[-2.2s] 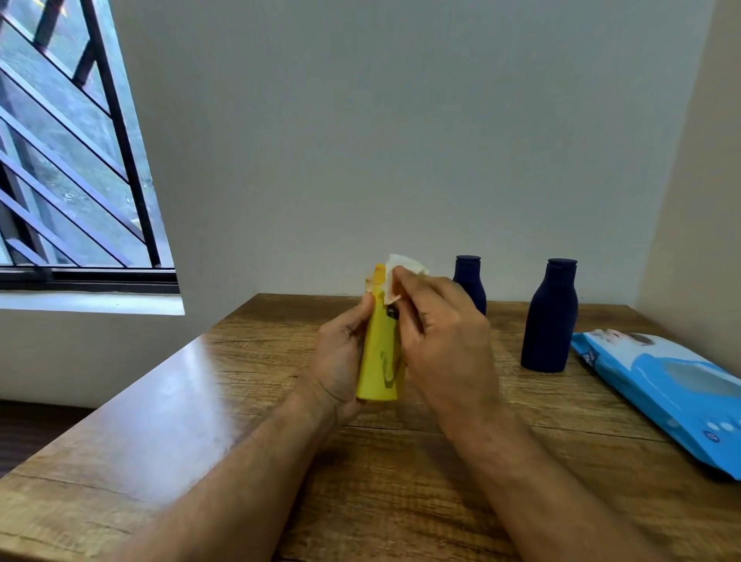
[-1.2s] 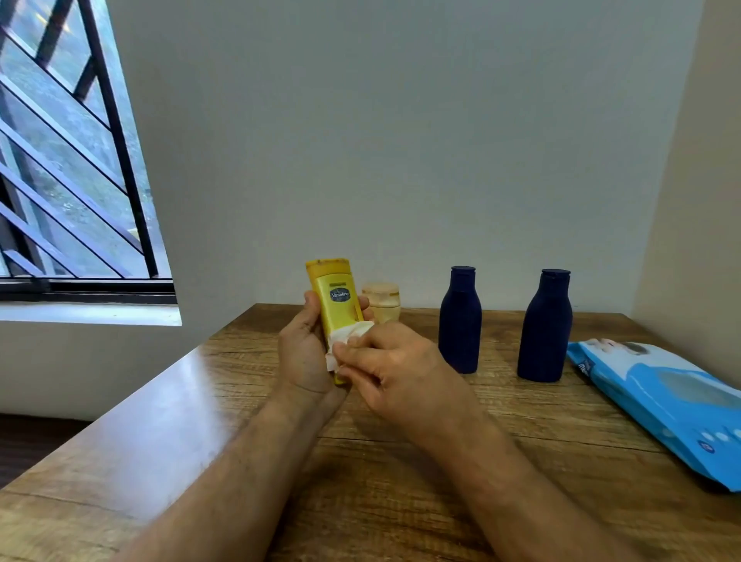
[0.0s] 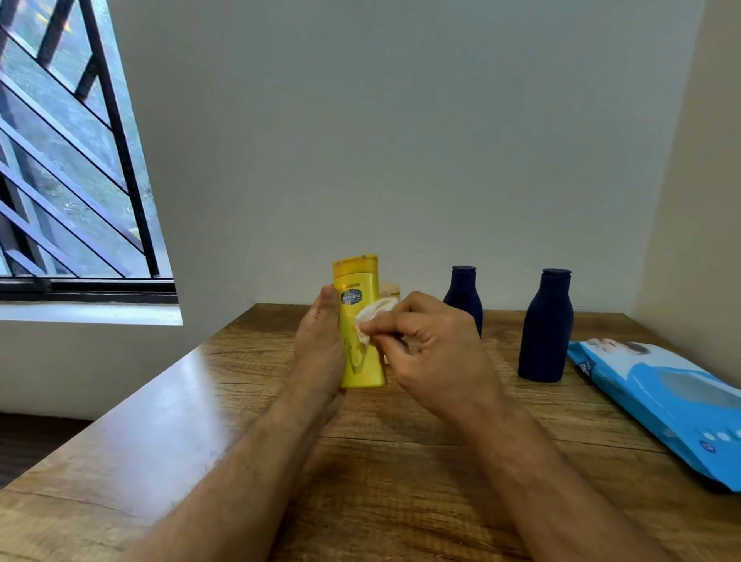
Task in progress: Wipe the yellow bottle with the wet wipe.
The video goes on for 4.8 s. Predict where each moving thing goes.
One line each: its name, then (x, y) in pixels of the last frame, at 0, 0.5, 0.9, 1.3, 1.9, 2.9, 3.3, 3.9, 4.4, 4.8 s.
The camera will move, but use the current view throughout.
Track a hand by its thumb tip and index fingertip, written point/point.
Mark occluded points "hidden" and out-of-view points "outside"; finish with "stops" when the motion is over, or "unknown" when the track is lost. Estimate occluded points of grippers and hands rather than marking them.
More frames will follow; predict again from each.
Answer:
yellow lotion bottle: (357, 323) (372, 332) (351, 317) (365, 327) (385, 357) (358, 332) (379, 350) (350, 328) (343, 329) (354, 337)
white wet wipe: (373, 314) (381, 299) (354, 331) (361, 329) (404, 287) (354, 347) (382, 299) (363, 323) (355, 344) (367, 322)
left hand: (331, 283)/(365, 295) (365, 292)/(374, 276) (341, 284)/(354, 276) (350, 289)/(399, 312) (380, 307)/(422, 330) (329, 287)/(382, 301) (370, 310)/(412, 331) (331, 277)/(378, 298) (311, 284)/(369, 302) (353, 320)/(379, 309)
right hand: (373, 333)/(364, 317) (385, 311)/(379, 293) (359, 339)/(353, 325) (357, 342)/(349, 328) (404, 299)/(399, 281) (356, 360)/(342, 349) (385, 311)/(378, 295) (364, 333)/(356, 319) (354, 352)/(345, 344) (370, 330)/(362, 317)

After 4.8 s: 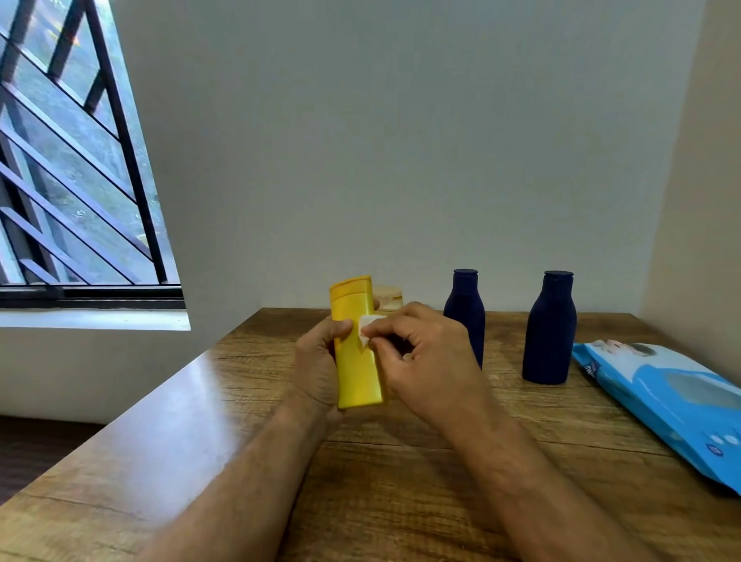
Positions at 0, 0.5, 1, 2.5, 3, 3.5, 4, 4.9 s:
yellow lotion bottle: (355, 342) (367, 347) (329, 329) (332, 320) (372, 322) (365, 323) (360, 326) (351, 332)
white wet wipe: (368, 327) (380, 309) (362, 338) (350, 352) (383, 311) (395, 301) (349, 336) (375, 315)
left hand: (354, 325)/(380, 313) (367, 328)/(390, 319) (319, 308)/(354, 303) (314, 305)/(342, 315) (373, 303)/(368, 285) (376, 326)/(376, 305) (372, 330)/(375, 329) (366, 331)/(368, 313)
right hand: (371, 335)/(363, 322) (382, 319)/(377, 304) (365, 345)/(358, 335) (345, 358)/(338, 349) (387, 316)/(385, 302) (402, 306)/(399, 295) (354, 352)/(344, 338) (377, 327)/(371, 312)

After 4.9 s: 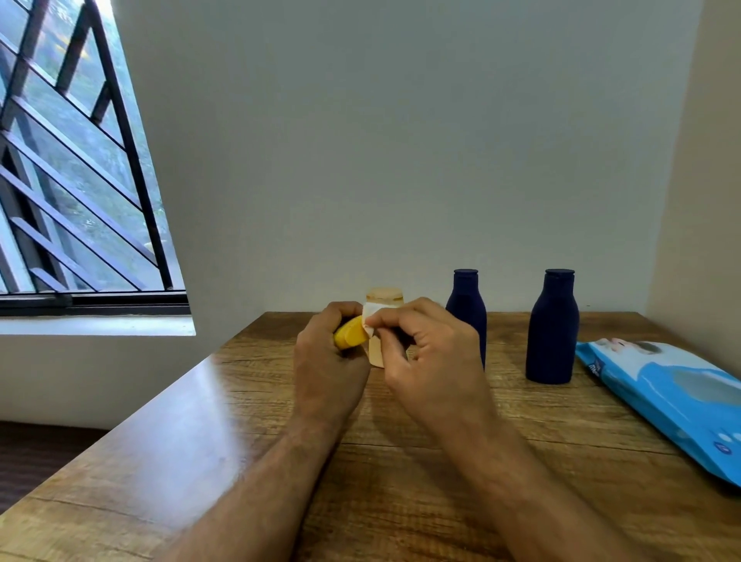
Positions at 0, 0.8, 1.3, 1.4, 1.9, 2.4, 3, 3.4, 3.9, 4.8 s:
yellow lotion bottle: (352, 334) (353, 319) (380, 337) (370, 335) (387, 351) (389, 299) (378, 346) (390, 353) (387, 348) (387, 361)
white wet wipe: (374, 316) (367, 318) (394, 306) (380, 308) (404, 301) (372, 310) (403, 313) (416, 313) (397, 310) (410, 303)
left hand: (367, 333)/(368, 314) (360, 329)/(356, 300) (410, 344)/(386, 302) (404, 340)/(384, 307) (418, 340)/(400, 304) (410, 347)/(411, 337) (422, 347)/(376, 305) (426, 352)/(396, 310) (407, 325)/(412, 309) (421, 354)/(380, 303)
right hand: (376, 328)/(370, 313) (370, 327)/(366, 311) (395, 302)/(393, 286) (380, 316)/(374, 299) (405, 300)/(399, 288) (379, 317)/(369, 304) (409, 300)/(405, 289) (417, 296)/(417, 290) (402, 311)/(397, 301) (415, 300)/(411, 290)

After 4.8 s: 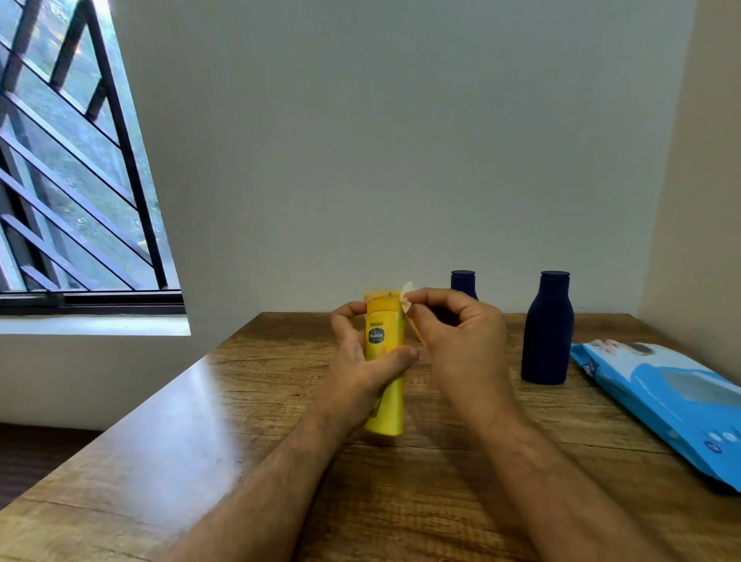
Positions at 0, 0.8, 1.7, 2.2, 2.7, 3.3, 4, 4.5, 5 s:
yellow lotion bottle: (386, 362) (382, 333) (361, 334) (334, 313) (343, 314) (347, 315) (341, 314) (349, 313) (344, 313)
white wet wipe: (409, 304) (430, 315) (390, 319) (404, 319) (351, 355) (388, 308) (381, 324) (399, 322) (404, 335)
left hand: (419, 354)/(379, 304) (389, 350)/(402, 302) (356, 301)/(357, 300) (331, 300)/(340, 298) (341, 301)/(358, 308) (347, 304)/(359, 301) (343, 304)/(352, 298) (354, 307)/(359, 297) (354, 308)/(347, 296)
right hand: (413, 301)/(410, 291) (428, 293)/(426, 286) (393, 322)/(388, 318) (407, 308)/(404, 297) (358, 353)/(348, 347) (392, 314)/(389, 300) (380, 334)/(371, 329) (396, 319)/(393, 315) (399, 323)/(404, 318)

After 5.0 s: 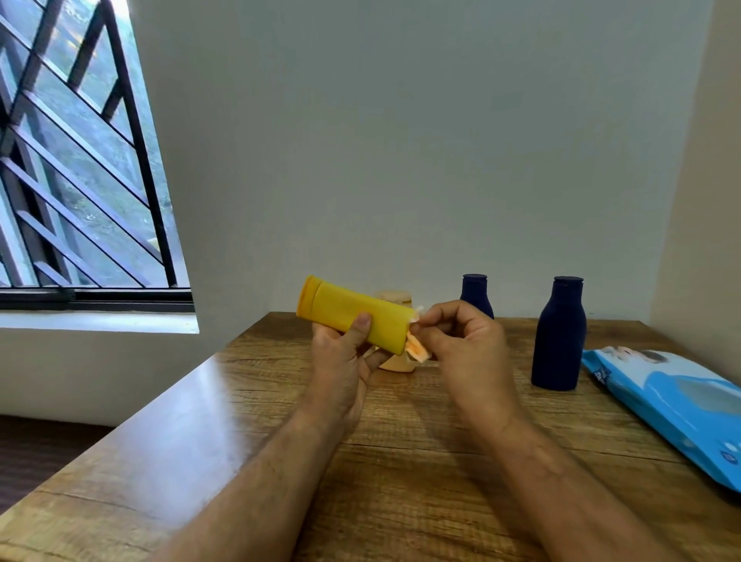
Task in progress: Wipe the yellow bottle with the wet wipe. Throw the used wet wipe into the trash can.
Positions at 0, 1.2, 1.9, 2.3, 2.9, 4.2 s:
yellow lotion bottle: (355, 315) (360, 324) (341, 329) (327, 329) (333, 322) (297, 339)
white wet wipe: (417, 338) (425, 321) (411, 340) (400, 353) (404, 347) (247, 412)
left hand: (366, 310)/(359, 298) (377, 333)/(361, 304) (366, 336)/(328, 316) (358, 327)/(308, 318) (361, 342)/(321, 329) (185, 400)/(192, 419)
right hand: (411, 326)/(418, 321) (428, 311)/(428, 296) (411, 337)/(413, 315) (406, 344)/(408, 324) (400, 342)/(411, 322) (248, 387)/(240, 379)

